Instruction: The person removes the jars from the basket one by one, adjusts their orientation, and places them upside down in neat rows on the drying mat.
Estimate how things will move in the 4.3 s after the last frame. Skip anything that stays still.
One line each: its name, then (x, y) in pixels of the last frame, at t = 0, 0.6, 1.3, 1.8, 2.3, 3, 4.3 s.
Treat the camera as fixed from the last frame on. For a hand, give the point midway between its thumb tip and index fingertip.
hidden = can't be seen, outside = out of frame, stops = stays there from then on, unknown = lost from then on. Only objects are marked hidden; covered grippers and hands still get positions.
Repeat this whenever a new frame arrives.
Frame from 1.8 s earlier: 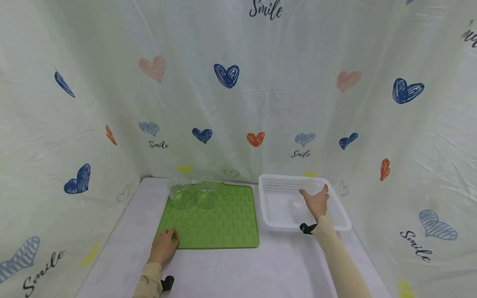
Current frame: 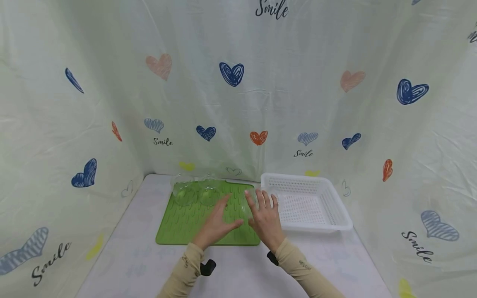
clear plastic jar: (256, 204) (253, 207) (238, 202) (233, 196) (231, 196) (234, 192) (240, 182)
left hand: (234, 209) (240, 213) (226, 207) (218, 200) (217, 200) (214, 200) (179, 227)
right hand: (246, 208) (234, 220) (246, 205) (255, 189) (248, 189) (249, 183) (240, 176)

